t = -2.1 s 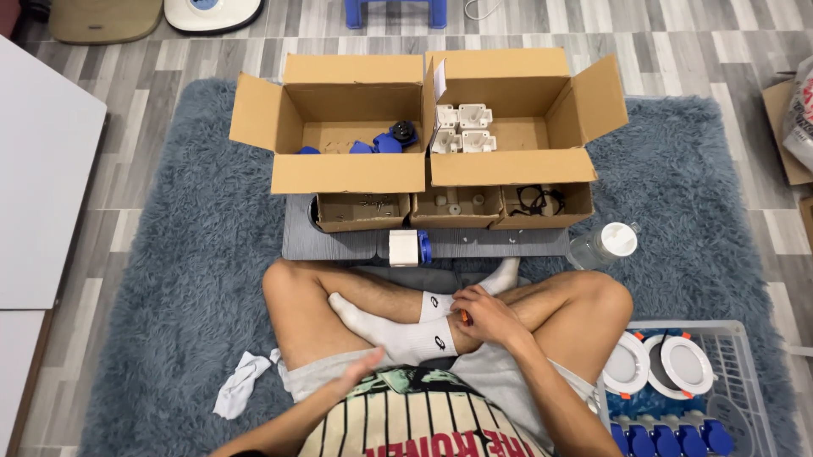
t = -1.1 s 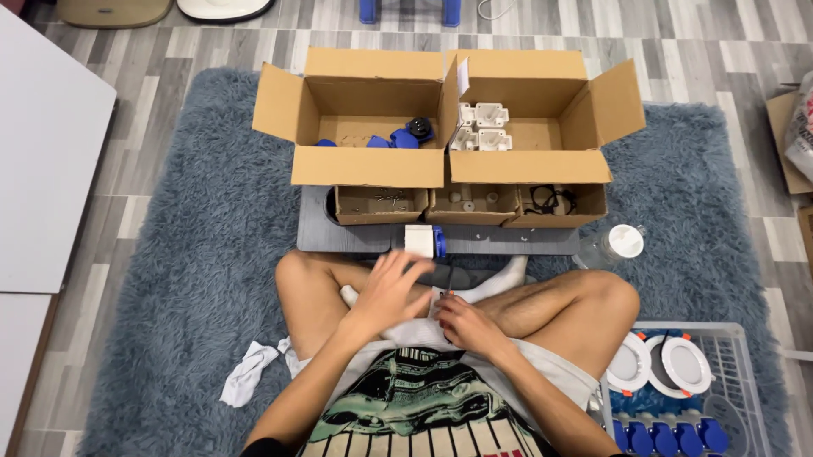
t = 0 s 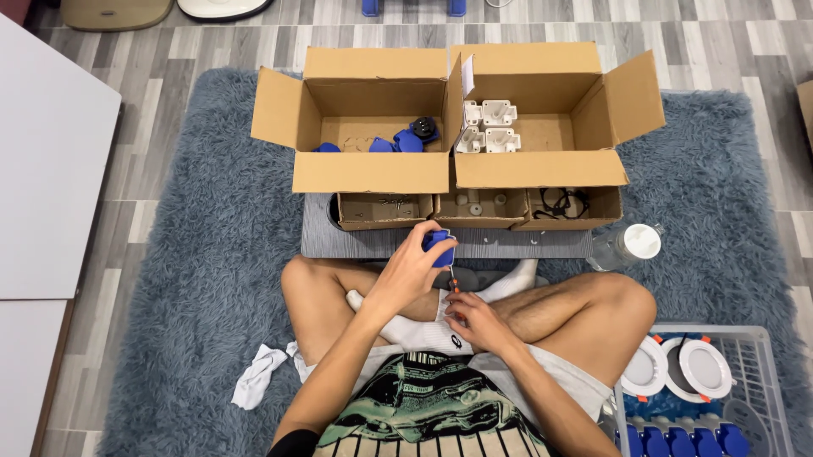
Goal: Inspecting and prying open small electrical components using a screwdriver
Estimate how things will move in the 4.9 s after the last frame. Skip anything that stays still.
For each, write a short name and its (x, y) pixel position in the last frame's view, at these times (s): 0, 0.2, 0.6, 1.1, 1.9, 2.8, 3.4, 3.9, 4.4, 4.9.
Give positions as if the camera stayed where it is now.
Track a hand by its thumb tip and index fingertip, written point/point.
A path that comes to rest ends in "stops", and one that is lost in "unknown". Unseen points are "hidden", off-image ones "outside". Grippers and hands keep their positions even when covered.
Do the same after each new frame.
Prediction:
blue and black flip-lid socket: (438, 249) (437, 248) (433, 296) (435, 313) (411, 299) (412, 295) (401, 294) (390, 286) (387, 284) (384, 288)
orange-handled screwdriver: (455, 287) (455, 286) (456, 293) (450, 292) (450, 292) (450, 292) (453, 288) (476, 309) (478, 310) (483, 311)
left hand: (447, 269)/(453, 244) (446, 266)/(450, 244) (444, 320)/(435, 295) (447, 333)/(438, 310) (428, 317)/(402, 294) (417, 309)/(402, 287) (403, 304)/(395, 281) (375, 286)/(390, 266) (376, 279)/(391, 268) (392, 278)/(396, 275)
right hand: (447, 321)/(445, 316) (448, 320)/(446, 314) (465, 293)/(459, 283) (451, 295)/(441, 292) (581, 229)/(571, 226) (511, 275)/(511, 271) (449, 315)/(453, 285) (489, 319)/(480, 307) stops

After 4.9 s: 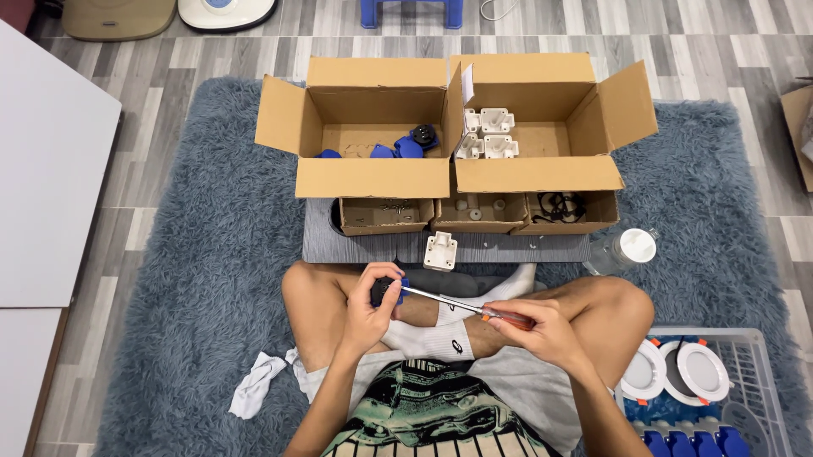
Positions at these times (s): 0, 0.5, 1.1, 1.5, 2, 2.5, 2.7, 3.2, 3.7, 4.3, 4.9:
orange-handled screwdriver: (486, 312) (490, 310) (492, 311) (486, 312) (472, 329) (463, 336) (468, 332) (463, 330) (457, 337) stops
right hand: (489, 324)/(485, 308) (496, 323)/(493, 308) (498, 323)/(494, 309) (492, 326)/(488, 313) (477, 343)/(473, 327) (471, 347)/(460, 346) (471, 344)/(465, 329) (464, 343)/(462, 323) (460, 349)/(452, 337) (461, 346)/(453, 335) (462, 347)/(449, 346)

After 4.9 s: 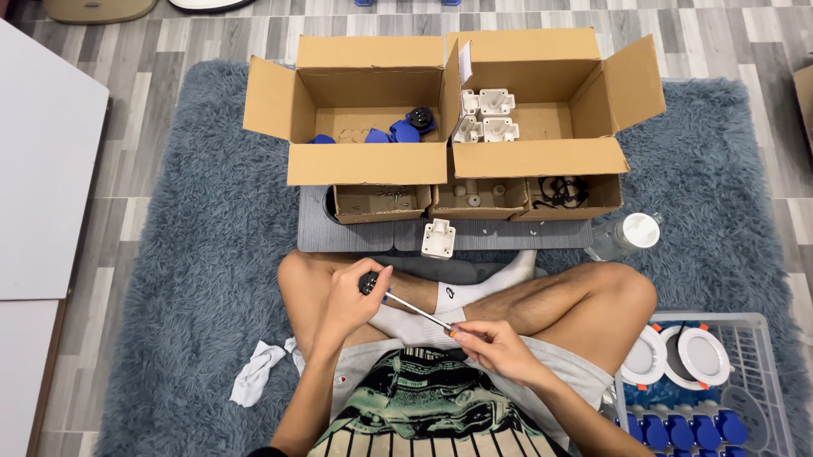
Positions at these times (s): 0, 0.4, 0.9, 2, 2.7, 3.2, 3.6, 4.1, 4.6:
right hand: (460, 337)/(447, 336) (454, 338)/(448, 327) (454, 338)/(449, 320) (457, 338)/(450, 324) (462, 338)/(455, 326) (461, 338)/(455, 325) (466, 342)/(462, 323) (468, 342)/(459, 335) (465, 337)/(453, 338)

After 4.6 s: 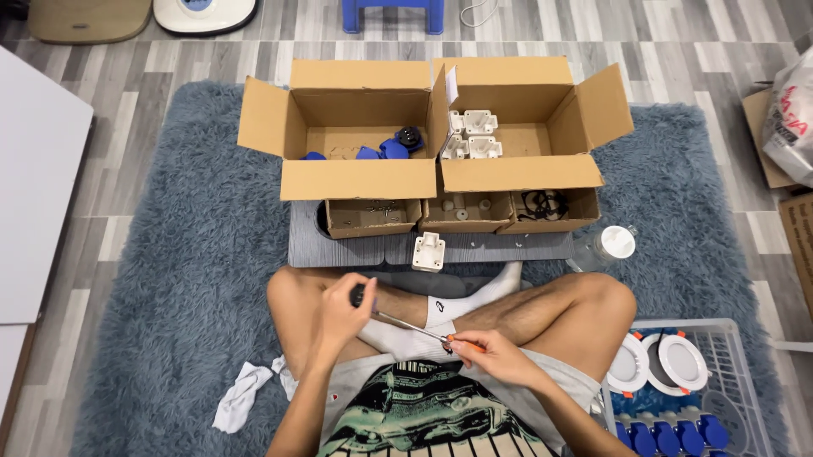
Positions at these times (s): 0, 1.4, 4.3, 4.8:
orange-handled screwdriver: (448, 340) (437, 298) stops
left hand: (372, 284)/(372, 291) (382, 297)/(380, 305) unknown
right hand: (458, 348)/(446, 349) (429, 442)/(411, 438) unknown

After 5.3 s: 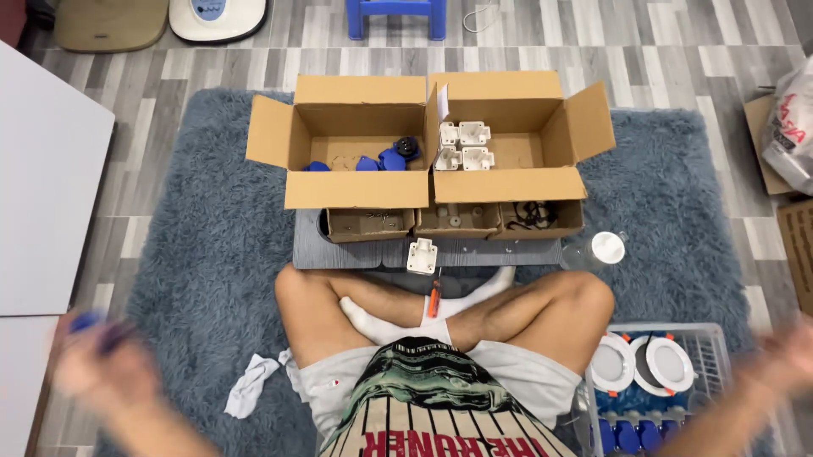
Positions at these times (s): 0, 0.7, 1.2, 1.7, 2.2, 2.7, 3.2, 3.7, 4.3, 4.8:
blue and black flip-lid socket: (97, 330) (422, 296) (417, 295) (421, 292) (419, 281) (421, 267) stops
left hand: (100, 330)/(72, 318) (412, 279)/(435, 273) (404, 268)/(429, 274) (409, 266)/(429, 293) (412, 255)/(432, 272) (419, 267)/(425, 250) (433, 284)/(428, 250) (417, 268)/(426, 253) (428, 284)/(421, 250) (416, 273)/(419, 249)
right hand: (764, 307)/(762, 308) (416, 317)/(427, 274) (406, 309)/(417, 271) (450, 279)/(439, 280) (410, 298)/(422, 262) (412, 286)/(427, 248) (440, 269)/(433, 248) (422, 285)/(422, 261) (437, 270)/(429, 250) (427, 281)/(426, 261)

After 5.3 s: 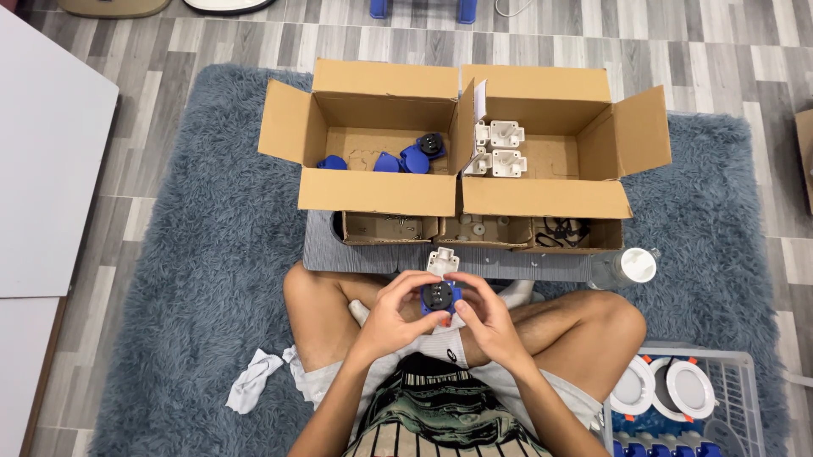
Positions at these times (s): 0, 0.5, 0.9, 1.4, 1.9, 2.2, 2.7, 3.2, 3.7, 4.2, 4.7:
blue and black flip-lid socket: (440, 297) (442, 296) (440, 296) (441, 299) (439, 297) (441, 303) (443, 296) (390, 177) (401, 147) (411, 116) (411, 116)
left hand: (448, 316)/(444, 280) (444, 319)/(440, 279) (443, 312)/(440, 278) (447, 320)/(441, 277) (443, 315)/(440, 280) (450, 324)/(444, 283) (438, 297)/(444, 276) (381, 195)/(371, 171) (415, 251)/(412, 231) (442, 272)/(450, 234) (446, 278)/(456, 237)
right hand: (457, 302)/(451, 275) (447, 309)/(449, 282) (441, 320)/(445, 282) (446, 311)/(446, 288) (447, 314)/(446, 286) (454, 307)/(449, 279) (465, 303)/(458, 277) (480, 292)/(477, 267) (478, 260)/(490, 242) (478, 257)/(478, 254) (469, 253)/(466, 249)

